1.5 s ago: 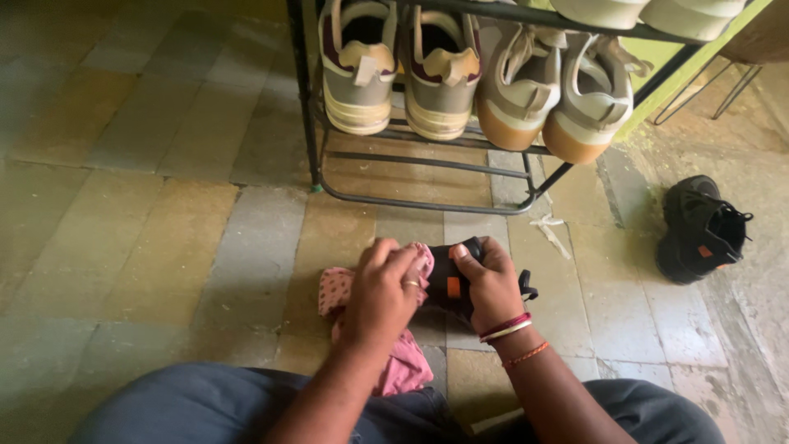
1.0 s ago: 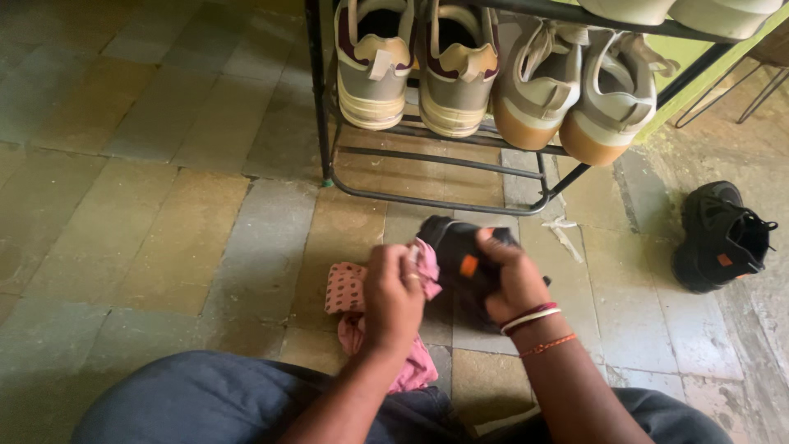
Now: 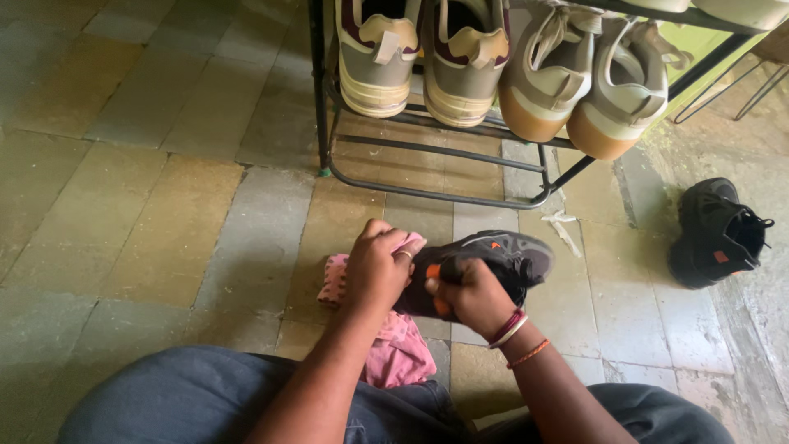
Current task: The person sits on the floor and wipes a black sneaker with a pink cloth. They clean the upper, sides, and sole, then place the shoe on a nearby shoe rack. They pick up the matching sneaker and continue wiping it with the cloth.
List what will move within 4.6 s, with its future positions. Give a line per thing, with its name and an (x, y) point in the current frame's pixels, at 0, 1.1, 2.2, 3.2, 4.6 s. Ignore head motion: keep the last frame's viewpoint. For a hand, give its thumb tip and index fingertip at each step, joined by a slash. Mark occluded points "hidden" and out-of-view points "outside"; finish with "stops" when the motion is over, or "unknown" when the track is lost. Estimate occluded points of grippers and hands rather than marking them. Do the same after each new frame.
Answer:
black sneaker with orange accents: (481, 269) (469, 276) (465, 235) (466, 272) (475, 251)
left hand: (421, 240)/(413, 236) (417, 260)/(426, 235) (404, 237)/(396, 230) (401, 249)/(407, 241) (409, 251)/(418, 248)
right hand: (429, 286)/(430, 290) (455, 257)/(451, 256) (436, 265)/(427, 249) (420, 319)/(413, 313) (458, 255)/(453, 257)

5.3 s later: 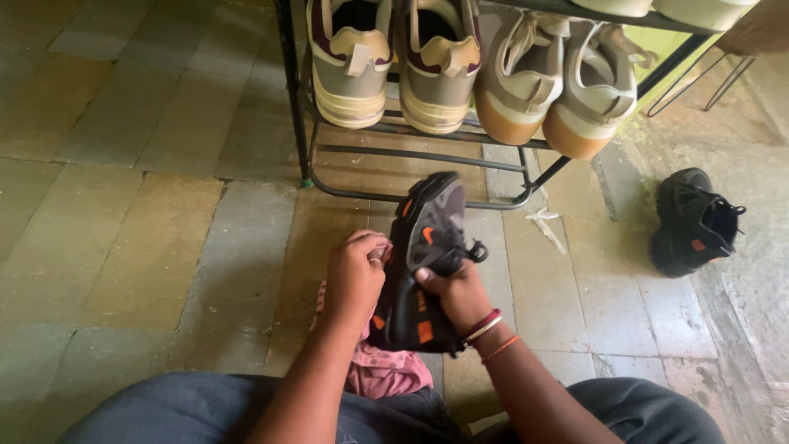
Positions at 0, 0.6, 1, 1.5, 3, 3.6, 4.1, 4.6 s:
black sneaker with orange accents: (425, 261) (472, 249) (450, 253) (490, 235) (440, 242) (422, 257) (419, 248) (438, 272)
pink dotted cloth: (376, 345) (382, 345) (380, 349) (379, 348) (392, 326) (378, 325) (372, 316) (358, 310)
left hand: (375, 249)/(386, 239) (393, 279)/(409, 266) (394, 266)/(407, 255) (411, 287)/(416, 284) (382, 258)/(390, 241) (356, 241)/(364, 238) (350, 239)/(369, 227) (302, 230)/(306, 223)
right hand: (416, 273)/(413, 271) (462, 243)/(461, 240) (432, 259)/(431, 264) (495, 222)/(486, 219) (477, 230)/(461, 220) (442, 250)/(425, 233) (448, 260)/(439, 264) (443, 249)/(445, 251)

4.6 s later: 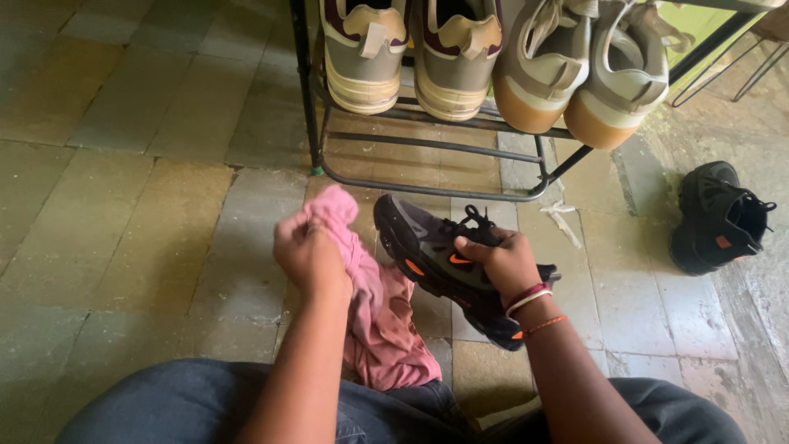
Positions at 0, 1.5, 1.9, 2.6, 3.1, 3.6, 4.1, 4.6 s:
black sneaker with orange accents: (454, 265) (474, 261) (457, 261) (449, 251) (438, 264) (468, 252) (455, 258) (462, 262)
pink dotted cloth: (372, 302) (388, 326) (388, 312) (386, 327) (389, 346) (391, 330) (393, 338) (384, 325)
left hand: (316, 220)/(320, 212) (406, 257)/(408, 257) (361, 224)/(362, 223) (381, 237)/(383, 234) (395, 240)/(394, 248) (394, 246)/(399, 245) (385, 246)/(394, 240) (425, 260)/(437, 251)
right hand: (460, 241)/(461, 243) (465, 237)/(463, 238) (457, 252)/(458, 256) (469, 255)/(491, 250) (438, 272)/(450, 271) (478, 250)/(489, 243) (434, 272)/(447, 270) (462, 260)/(478, 253)

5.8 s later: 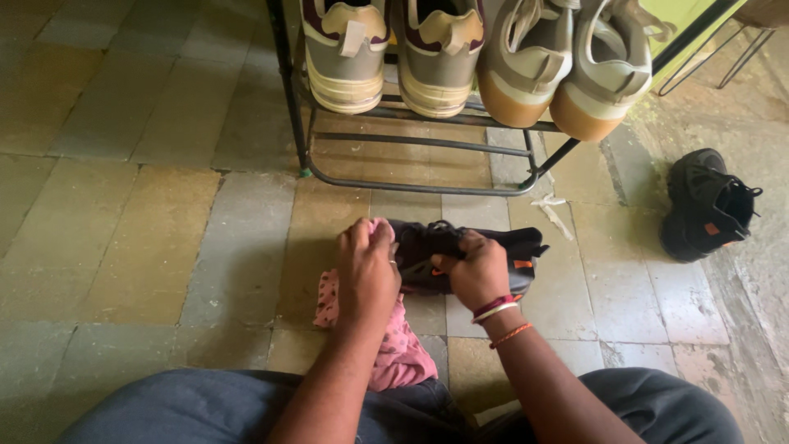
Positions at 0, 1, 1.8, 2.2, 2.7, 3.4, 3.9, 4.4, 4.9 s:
black sneaker with orange accents: (446, 259) (447, 260) (438, 261) (431, 273) (436, 265) (452, 240) (423, 257) (412, 251) (434, 239)
pink dotted cloth: (387, 331) (382, 333) (384, 327) (382, 328) (363, 322) (369, 315) (371, 318) (375, 325) (363, 319)
left hand: (386, 248)/(387, 223) (384, 254)/(395, 237) (386, 250)/(383, 241) (402, 244)/(398, 239) (424, 256)/(424, 245) (444, 287)/(450, 274) (411, 254)/(410, 248) (414, 247)/(410, 238) (443, 258)/(428, 263)
right hand: (435, 259)/(456, 253) (433, 265)/(457, 261) (455, 235)/(458, 238) (442, 238)/(440, 242) (456, 233)/(441, 234) (474, 222)/(456, 225) (443, 238)/(432, 237) (435, 237)/(429, 240) (457, 231)/(439, 224)

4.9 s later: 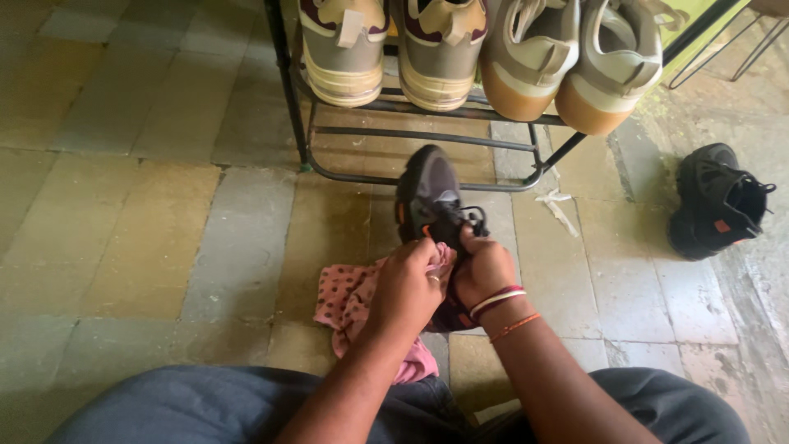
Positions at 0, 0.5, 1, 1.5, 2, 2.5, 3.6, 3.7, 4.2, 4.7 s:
black sneaker with orange accents: (439, 234) (425, 231) (430, 229) (461, 226) (460, 225) (402, 189) (351, 126) (352, 125) (353, 118) (354, 118)
pink dotted cloth: (367, 314) (381, 328) (384, 329) (363, 321) (379, 330) (371, 322) stops
left hand: (449, 254)/(433, 259) (394, 262)/(388, 255) (388, 240)/(392, 221) (408, 295)/(418, 293) (388, 301)/(380, 246) (412, 268)/(397, 207) (328, 140)/(326, 99) (331, 141)/(326, 96) (339, 172)/(346, 120) (341, 137)/(336, 95)
right hand: (463, 226)/(444, 219) (409, 273)/(422, 272) (413, 261)/(421, 254) (448, 234)/(454, 246) (448, 227)/(461, 240) (420, 255)/(404, 215) (412, 275)/(415, 249) (413, 277)/(414, 251) (412, 293)/(415, 265) (413, 297)/(416, 270)

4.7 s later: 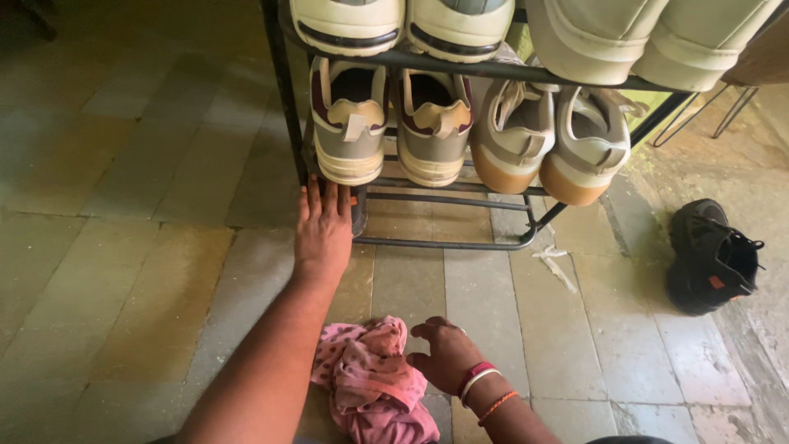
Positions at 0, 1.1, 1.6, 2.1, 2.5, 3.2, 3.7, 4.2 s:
black sneaker with orange accents: (351, 210) (372, 209) stops
pink dotted cloth: (374, 377) (408, 374) (398, 365) stops
grey and maroon sneaker: (349, 122) (349, 122) (349, 122) (362, 133) (364, 131) (362, 123) stops
left hand: (343, 213)/(339, 178) (400, 344)/(405, 333) (376, 260)/(354, 214) (395, 140)/(368, 121) (394, 140)/(366, 124) (483, 149)/(448, 101) (444, 128)/(433, 105) (527, 157)/(529, 133)
right hand: (412, 360)/(416, 332) (448, 363)/(446, 345) (474, 305)/(477, 289) (468, 314)/(469, 301) (465, 319)/(466, 307) (463, 328)/(464, 318) stops

